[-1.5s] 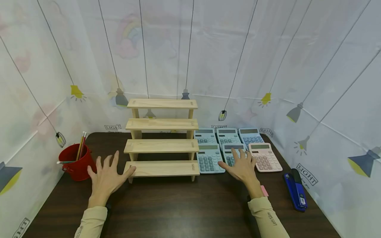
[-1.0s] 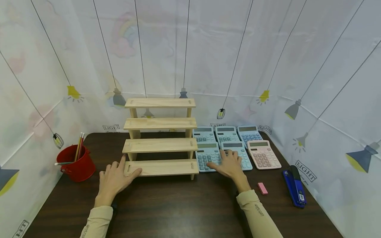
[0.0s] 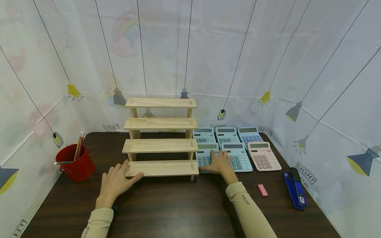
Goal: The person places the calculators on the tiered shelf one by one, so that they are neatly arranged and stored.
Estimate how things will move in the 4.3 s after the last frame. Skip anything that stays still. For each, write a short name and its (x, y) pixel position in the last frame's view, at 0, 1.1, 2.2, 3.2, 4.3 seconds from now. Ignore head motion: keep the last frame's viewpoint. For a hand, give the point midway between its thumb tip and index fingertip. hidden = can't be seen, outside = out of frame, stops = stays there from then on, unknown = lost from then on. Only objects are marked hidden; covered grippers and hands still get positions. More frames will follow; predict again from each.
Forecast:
light blue calculator with greenish display: (208, 157) (207, 159) (214, 154) (218, 125) (194, 103)
right hand: (211, 157) (210, 159) (217, 157) (221, 128) (198, 108)

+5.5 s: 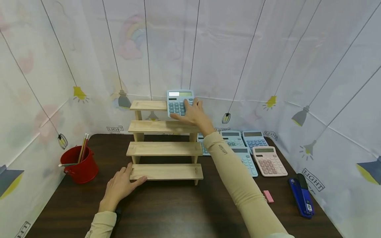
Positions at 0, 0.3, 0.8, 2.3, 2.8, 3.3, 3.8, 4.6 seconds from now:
light blue calculator with greenish display: (180, 104) (172, 104) (163, 103) (152, 101) stops
right hand: (185, 107) (178, 107) (171, 108) (171, 108) (194, 119) (219, 135) (235, 147) (244, 159)

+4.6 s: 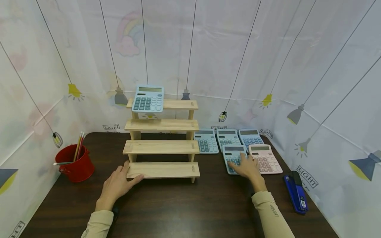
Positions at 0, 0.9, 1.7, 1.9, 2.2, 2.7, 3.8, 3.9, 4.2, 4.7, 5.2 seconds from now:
light blue calculator with dark display: (236, 159) (236, 159) (236, 160) (236, 160) (235, 156) (230, 144) (208, 107) (205, 106) (201, 104) (195, 102) (188, 101)
right hand: (240, 157) (239, 160) (239, 161) (239, 161) (238, 158) (233, 146) (212, 112) (211, 111) (206, 109) (198, 105) unknown

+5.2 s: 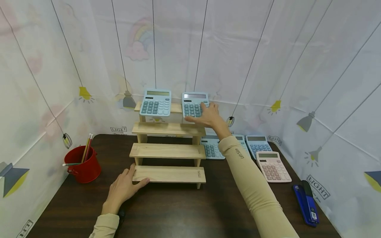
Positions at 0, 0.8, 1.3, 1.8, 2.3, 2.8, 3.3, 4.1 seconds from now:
light blue calculator with dark display: (196, 105) (185, 104) stops

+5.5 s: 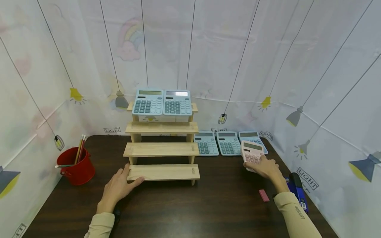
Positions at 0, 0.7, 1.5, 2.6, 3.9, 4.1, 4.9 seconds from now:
pink calculator: (254, 155) (237, 144) (211, 132) (196, 130) (181, 128) (180, 129) (170, 127)
right hand: (259, 158) (243, 148) (217, 138) (203, 138) (186, 133) (185, 132) (179, 135)

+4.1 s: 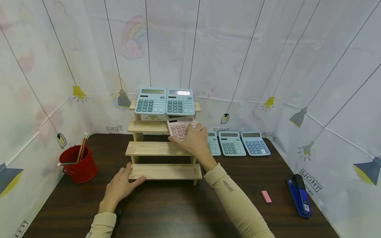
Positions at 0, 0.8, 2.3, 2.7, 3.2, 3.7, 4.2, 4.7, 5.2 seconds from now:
pink calculator: (182, 128) (172, 127) (150, 124) stops
right hand: (187, 131) (181, 134) (161, 131) (178, 134) (215, 141) (215, 145) (213, 145) stops

